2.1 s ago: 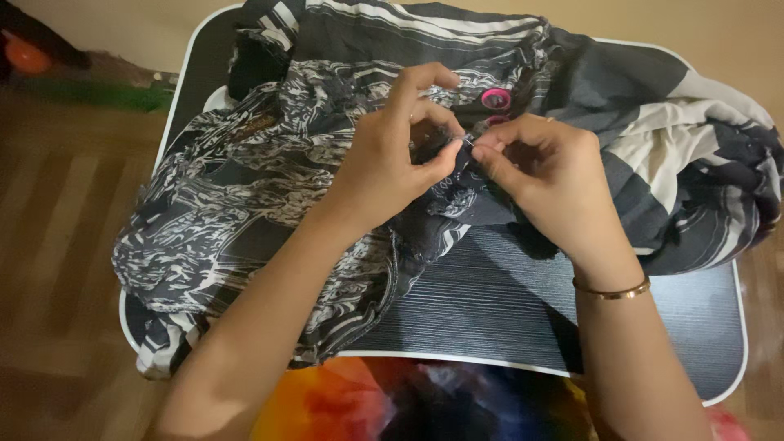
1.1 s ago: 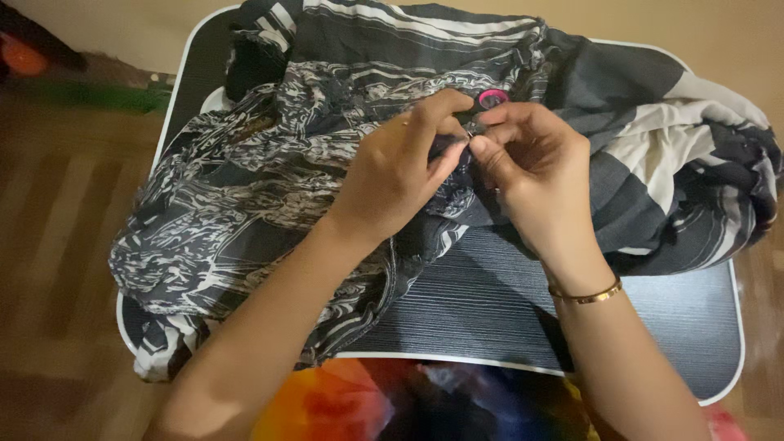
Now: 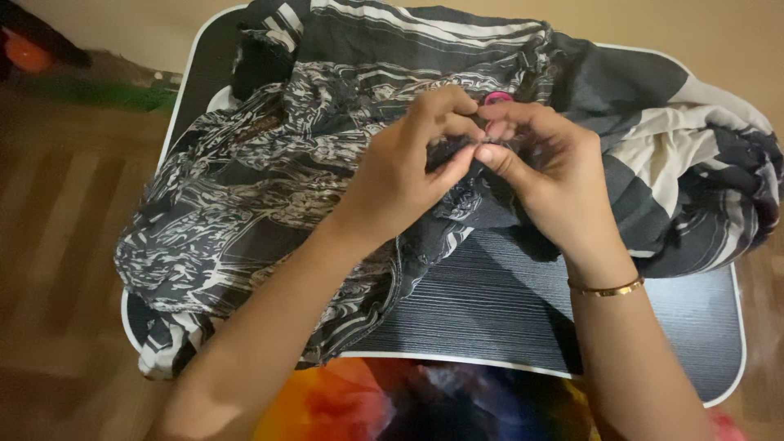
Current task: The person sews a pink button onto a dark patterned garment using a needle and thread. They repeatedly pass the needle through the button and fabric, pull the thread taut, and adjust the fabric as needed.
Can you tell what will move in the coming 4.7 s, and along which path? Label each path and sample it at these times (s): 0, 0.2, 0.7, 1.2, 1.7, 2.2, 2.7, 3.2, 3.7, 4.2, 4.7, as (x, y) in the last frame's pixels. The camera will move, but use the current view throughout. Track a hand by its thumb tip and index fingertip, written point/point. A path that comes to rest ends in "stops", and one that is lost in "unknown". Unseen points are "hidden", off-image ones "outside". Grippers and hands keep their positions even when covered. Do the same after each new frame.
sewing needle with thread: (481, 140) (485, 139) (493, 138) (504, 127) (510, 128) (516, 127) (520, 128) (549, 118) (484, 146) stops
left hand: (477, 155)/(465, 102) (473, 146)/(454, 104) (480, 164)/(473, 111) (472, 172)/(477, 110) (475, 171)/(480, 114) (472, 171)/(479, 115) (469, 171)/(477, 113) (465, 169)/(473, 119) (473, 149)/(463, 137) (466, 144)/(466, 127) (468, 157)/(469, 144)
right hand: (475, 151)/(481, 114) (527, 125)/(494, 122) (508, 134)/(499, 130) (527, 122)/(513, 121) (531, 115)/(521, 119) (541, 111)/(530, 116) (543, 110)/(534, 115) (562, 100)/(557, 113) (499, 162)/(490, 146) (492, 164)/(490, 157) (494, 164)/(493, 156)

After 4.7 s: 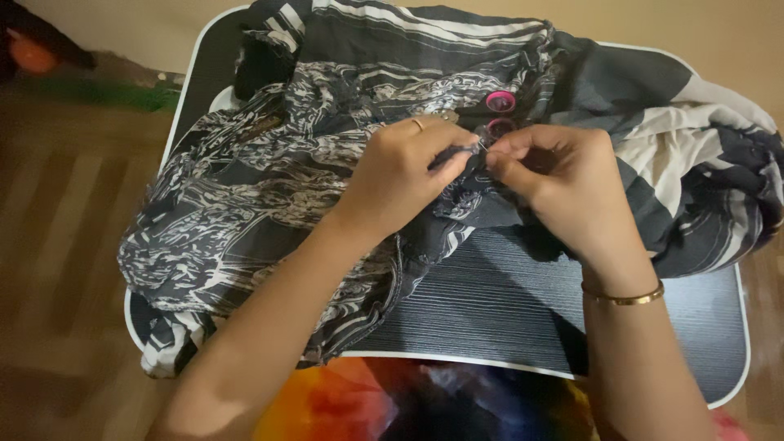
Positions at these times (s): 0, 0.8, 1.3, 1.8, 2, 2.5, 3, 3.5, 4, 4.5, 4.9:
left hand: (468, 157)/(469, 143) (471, 153)/(472, 138) (474, 161)/(474, 145) (472, 173)/(472, 159) (466, 169)/(466, 155) (464, 136)/(466, 125) (444, 160)/(437, 128) (471, 184)/(468, 139) (449, 147)/(430, 139) (455, 147)/(463, 134) (473, 162)/(461, 138)
right hand: (495, 163)/(493, 155) (478, 174)/(492, 119) (490, 138)/(476, 125) (520, 120)/(519, 128) (583, 98)/(580, 107) (593, 92)/(587, 97) (564, 113)/(589, 62) (519, 126)/(524, 119) (503, 152)/(493, 146) (493, 159)/(492, 150) (492, 157)/(487, 142)

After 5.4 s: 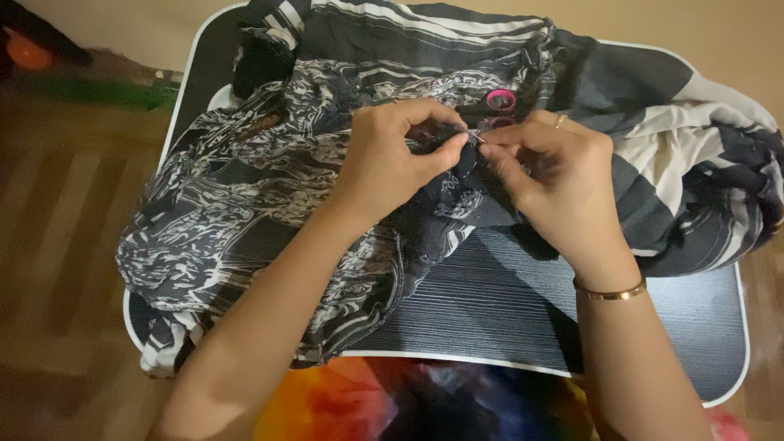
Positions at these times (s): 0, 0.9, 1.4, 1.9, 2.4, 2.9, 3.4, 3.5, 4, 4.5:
left hand: (465, 139)/(461, 127) (462, 139)/(465, 122) (471, 163)/(473, 147) (470, 166)/(473, 151) (465, 155)/(466, 141) (466, 150)/(469, 136) (467, 153)/(469, 140) (466, 155)/(468, 144) (467, 160)/(475, 145) (465, 149)/(467, 130)
right hand: (487, 155)/(488, 141) (480, 155)/(504, 116) (508, 127)/(481, 132) (555, 102)/(551, 103) (522, 138)/(525, 135) (501, 155)/(502, 145) (503, 160)/(488, 145) (503, 161)/(488, 144) (495, 151)/(510, 141) (492, 161)/(497, 152)

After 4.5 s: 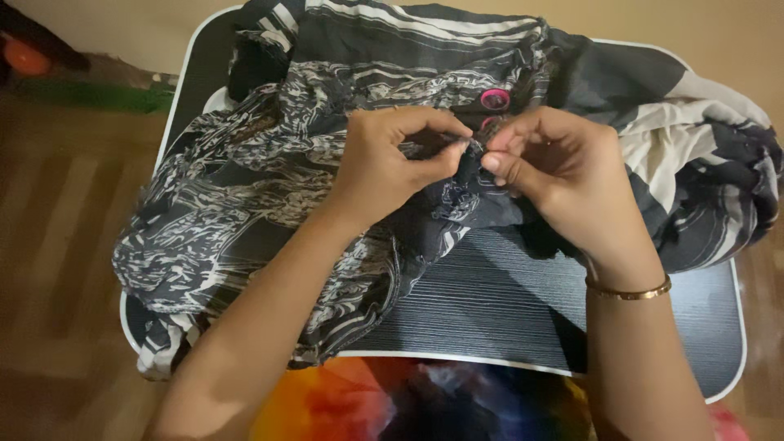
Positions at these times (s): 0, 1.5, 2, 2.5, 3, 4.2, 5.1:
sewing needle with thread: (481, 147) (477, 137) (489, 134) (501, 131) (513, 127) (441, 70) hidden
small scissors with pink and black handles: (475, 113) (475, 113) (475, 113) (475, 113) (475, 113) (484, 101) (527, 115)
left hand: (461, 149)/(463, 130) (466, 153)/(465, 139) (468, 162)/(473, 147) (470, 177)/(472, 165) (482, 174)/(490, 151) (409, 147)/(433, 96) (412, 149)/(434, 92)
right hand: (489, 161)/(494, 151) (488, 151)/(495, 138) (515, 130)/(488, 130) (524, 117)/(515, 127) (532, 103)/(523, 113) (509, 126)/(513, 101) (508, 138)/(531, 103)

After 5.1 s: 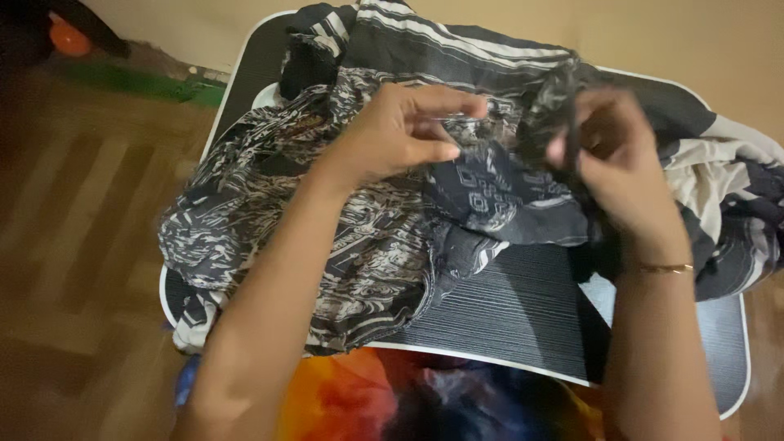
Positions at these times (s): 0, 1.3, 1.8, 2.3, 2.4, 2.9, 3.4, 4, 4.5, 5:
sewing needle with thread: hidden hidden (487, 93) (527, 171) (535, 164) (526, 148) (515, 155) (572, 160) hidden hidden
small scissors with pink and black handles: (572, 129) (514, 202) (563, 169) (548, 129) stops
left hand: (454, 154)/(483, 102) (461, 195)/(502, 152) (454, 194)/(498, 116) (480, 249)/(538, 187) (479, 240)/(530, 180) (509, 163)/(510, 151) (499, 168)/(497, 160) (498, 156)/(496, 152) (487, 139)/(475, 92) (467, 213)/(470, 206)
right hand: (546, 151)/(570, 120) (535, 235)/(519, 210) (576, 188)/(588, 158) (536, 167)/(530, 164) (542, 157)/(536, 157) (551, 142)/(546, 144) (526, 156)/(528, 153) (541, 162)/(541, 163) (539, 146)/(529, 149) (494, 200)/(506, 173)

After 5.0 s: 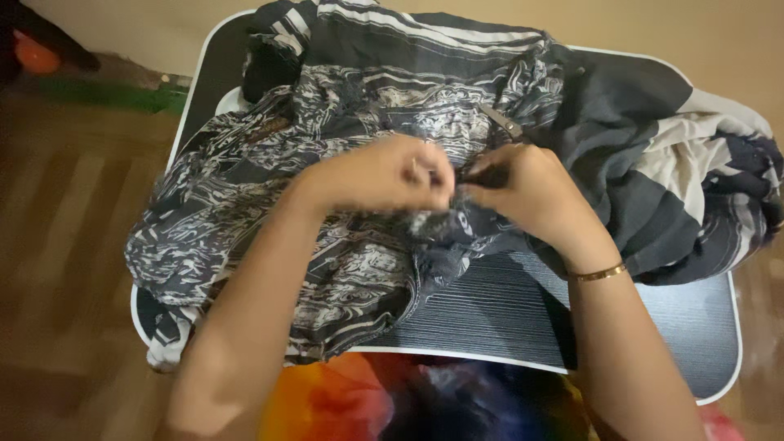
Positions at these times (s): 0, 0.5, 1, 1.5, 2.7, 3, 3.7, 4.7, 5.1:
sewing needle with thread: hidden hidden hidden hidden hidden hidden hidden (494, 158) (504, 133)
spool of black thread: (483, 178) (493, 145) (474, 145) (439, 121) hidden hidden (434, 199) hidden hidden
left hand: (439, 208)/(443, 200) (471, 150)/(487, 115) (477, 169)/(481, 111) (440, 132)/(451, 88) (439, 208)/(446, 195) (482, 201)/(501, 137) (437, 118)/(436, 106) (470, 163)/(458, 162) (465, 161)/(456, 155)
right hand: (467, 193)/(478, 165) (499, 156)/(491, 150) (494, 149)/(494, 153) (564, 112)/(557, 125) (740, 99)/(717, 119) (509, 182)/(508, 175) (566, 136)/(569, 131) (483, 172)/(481, 159) (521, 125)/(517, 128)

